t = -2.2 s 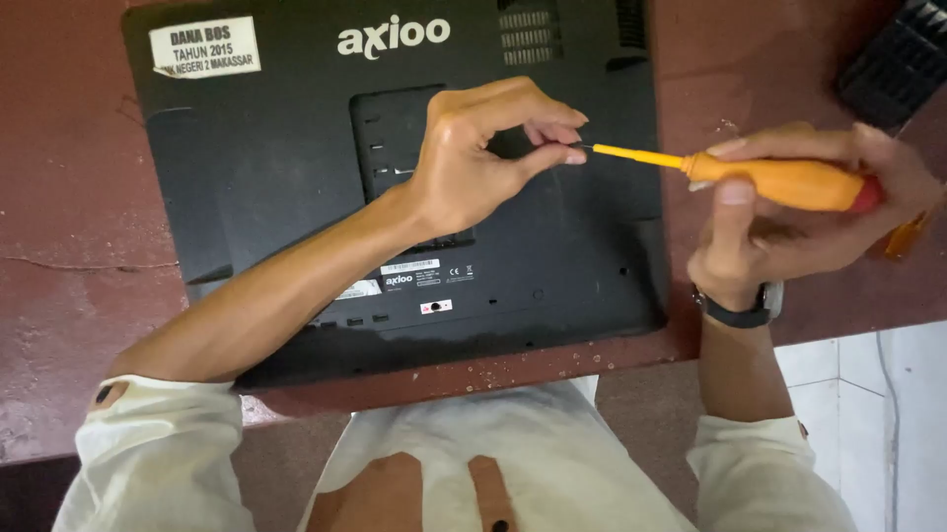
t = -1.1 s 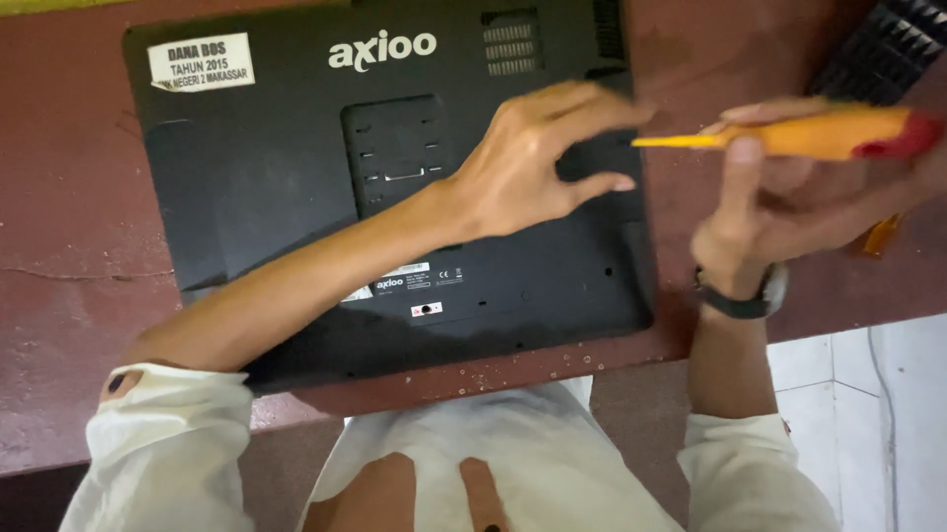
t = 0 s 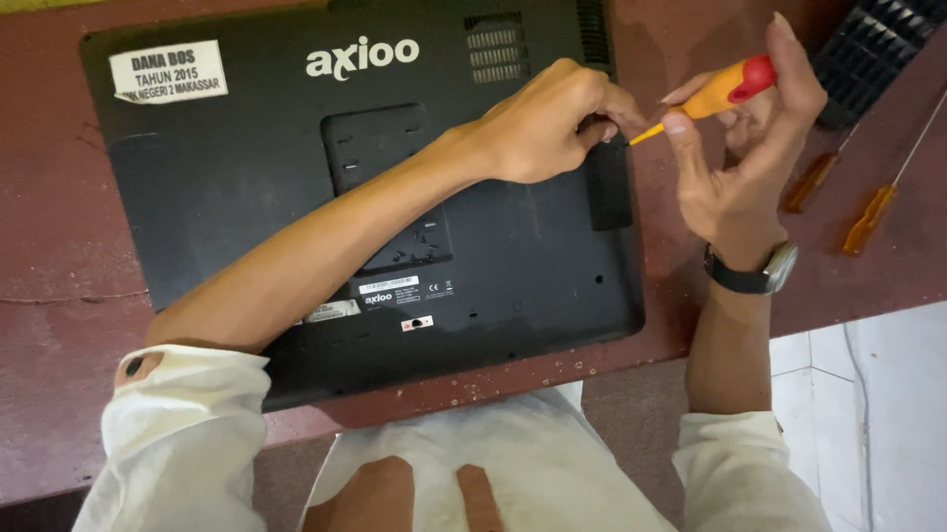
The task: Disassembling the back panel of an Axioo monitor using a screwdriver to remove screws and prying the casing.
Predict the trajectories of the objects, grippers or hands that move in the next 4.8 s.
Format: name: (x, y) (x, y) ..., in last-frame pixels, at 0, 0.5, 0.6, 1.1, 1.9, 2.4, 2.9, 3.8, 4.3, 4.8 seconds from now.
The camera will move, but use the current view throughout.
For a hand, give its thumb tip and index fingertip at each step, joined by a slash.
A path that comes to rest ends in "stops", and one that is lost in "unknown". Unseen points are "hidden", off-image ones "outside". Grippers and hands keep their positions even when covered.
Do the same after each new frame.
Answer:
yellow screwdriver with red cap: (710, 98) (700, 98) (692, 109) (691, 108) (695, 113) (699, 117) (691, 124) (692, 110) (691, 123) (700, 119)
left hand: (594, 124)/(644, 138) (617, 139)/(656, 136) (644, 141)/(670, 129) (681, 159)/(697, 121) (677, 157)/(690, 142) (681, 160)/(689, 147) (671, 157)/(680, 141) (668, 153)/(674, 143) (662, 157)/(679, 135) (668, 157)/(685, 137)
right hand: (666, 114)/(769, 36) (671, 117)/(758, 30) (751, 92)/(738, 50) (727, 64)/(710, 60) (756, 87)/(703, 65) (690, 102)/(735, 97) (693, 104)/(803, 125) (752, 100)/(696, 62) (696, 103)/(770, 111) (768, 87)/(720, 113)

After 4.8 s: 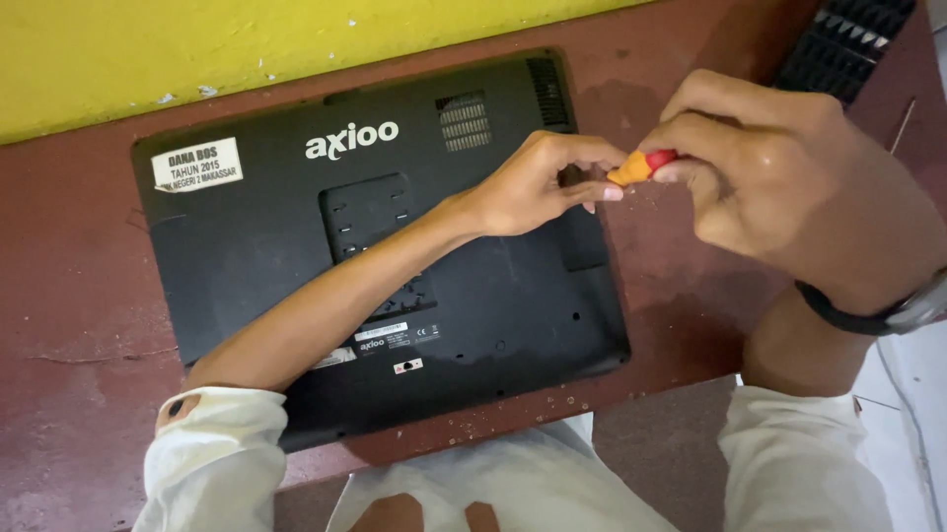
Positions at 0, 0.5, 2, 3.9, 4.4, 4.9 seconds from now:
yellow screwdriver with red cap: (636, 168) (630, 165) (445, 208) outside outside outside
small black screw: hidden hidden (397, 223) (555, 29) (547, 45) (544, 46)
left hand: (627, 199)/(641, 181) (624, 200)/(642, 175) (402, 240)/(404, 233) (516, 41)/(543, 29) (517, 47)/(568, 37) (510, 51)/(564, 38)
right hand: (689, 139)/(652, 163) (674, 144)/(655, 153) (475, 220)/(463, 182) outside outside outside

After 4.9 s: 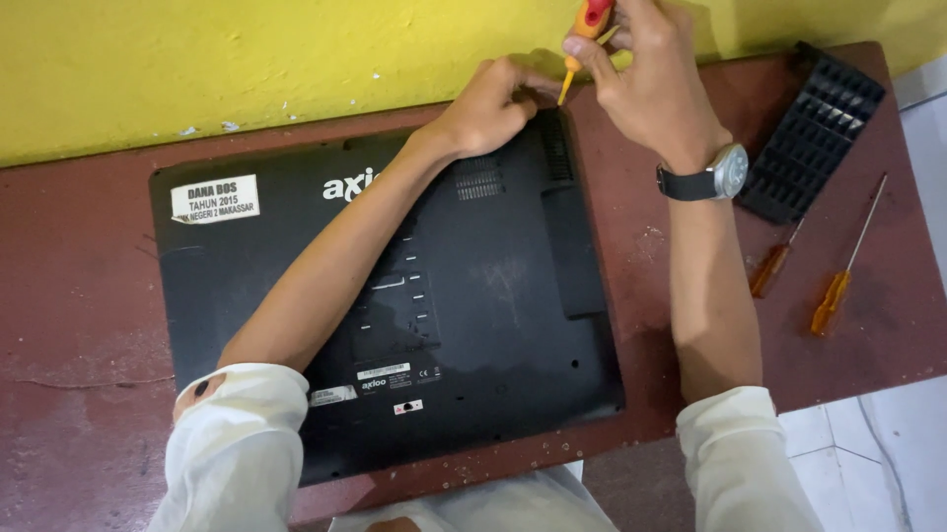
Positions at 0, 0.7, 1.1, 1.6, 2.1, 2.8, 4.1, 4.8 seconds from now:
yellow screwdriver with red cap: (583, 35) (586, 37) (588, 36) (601, 55) (587, 51) (590, 70) (588, 57) (584, 58)
left hand: (523, 106)/(574, 99) (525, 113)/(566, 106) (542, 101)/(585, 88) (601, 88)/(598, 50) (584, 87)/(588, 67) (602, 93)/(597, 56) (597, 87)/(597, 66) (584, 83)/(594, 71)
right hand: (566, 37)/(578, 18) (564, 48)/(583, 10) (560, 43)/(587, 35) (557, 26)/(627, 64) (551, 37)/(597, 54) (557, 31)/(604, 44) (588, 21)/(615, 3) (581, 32)/(584, 27)

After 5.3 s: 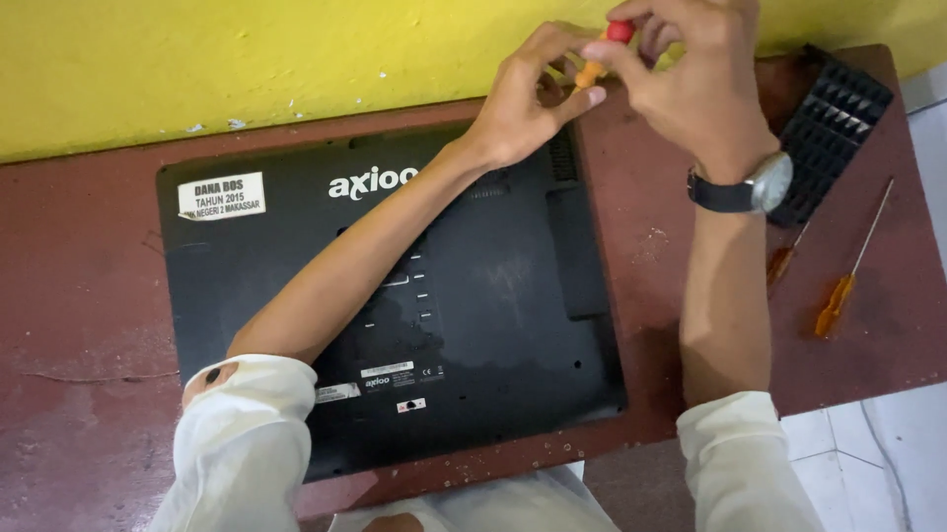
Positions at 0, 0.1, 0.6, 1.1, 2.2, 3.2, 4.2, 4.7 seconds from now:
yellow screwdriver with red cap: (596, 65) (596, 69) (589, 67) (592, 48) (418, 254) (468, 146) (463, 147) (446, 99)
small black screw: hidden hidden hidden hidden hidden (417, 202) (382, 154) (358, 130)
left hand: (603, 86)/(608, 39) (602, 88)/(602, 53) (595, 83)/(593, 54) (591, 75)/(585, 58) (402, 170)/(404, 168) (417, 213)/(414, 207) (369, 167)/(378, 148) (364, 134)/(367, 121)
right hand: (588, 38)/(613, 31) (569, 41)/(636, 45) (563, 32)/(617, 44) (573, 45)/(610, 39) (412, 275)/(398, 227) (476, 143)/(498, 92) (487, 152)/(516, 121) (452, 77)/(491, 54)

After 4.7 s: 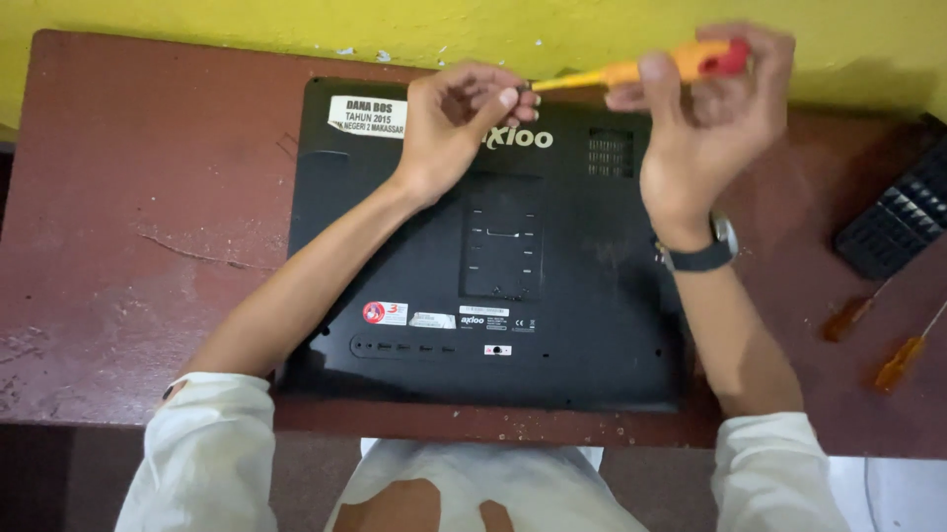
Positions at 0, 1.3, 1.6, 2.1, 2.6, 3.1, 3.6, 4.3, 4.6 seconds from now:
yellow screwdriver with red cap: (641, 71) outside (512, 8) (500, 40) (485, 62) (476, 71) (467, 68) (466, 57) (457, 53)
black Axioo monitor: (493, 239) (481, 244) (487, 253) (477, 238) (471, 220) stops
small black screw: (527, 86) (465, 44) (458, 60) (459, 85) (454, 98) hidden hidden hidden hidden
left hand: (517, 94)/(524, 82) (457, 138)/(457, 105) (458, 165)/(458, 131) (441, 136)/(459, 92) (444, 133)/(472, 122) (447, 136)/(470, 129) (447, 137)/(469, 129) (476, 107)/(472, 50) (478, 84)/(458, 41)
right hand: (657, 51)/(706, 37) outside (507, 11)/outside (491, 50)/outside (475, 74)/(488, 13) (463, 87)/(471, 28) (457, 86)/(460, 29) (449, 76)/(458, 22) (446, 65)/(446, 15)

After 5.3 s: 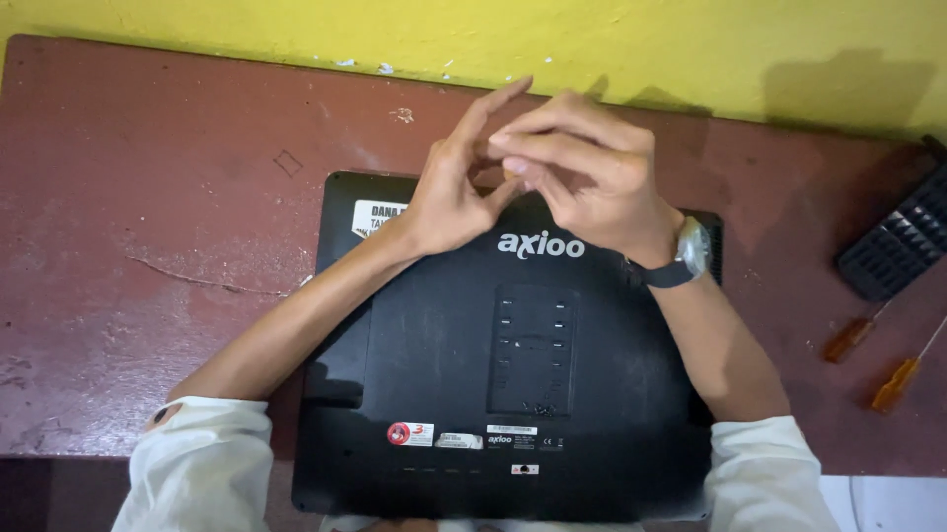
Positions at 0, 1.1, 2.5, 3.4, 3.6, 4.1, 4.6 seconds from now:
left hand: (533, 173)/(524, 81) (524, 179)/(520, 98) (543, 172)/(520, 105) (539, 173)/(521, 115) (513, 177)/(515, 110) (541, 176)/(522, 109) (540, 179)/(519, 112)
right hand: (512, 156)/(497, 145) (535, 155)/(530, 122) (521, 176)/(539, 133) (515, 179)/(545, 135) (532, 159)/(539, 138) (512, 176)/(529, 140) (508, 184)/(562, 146)

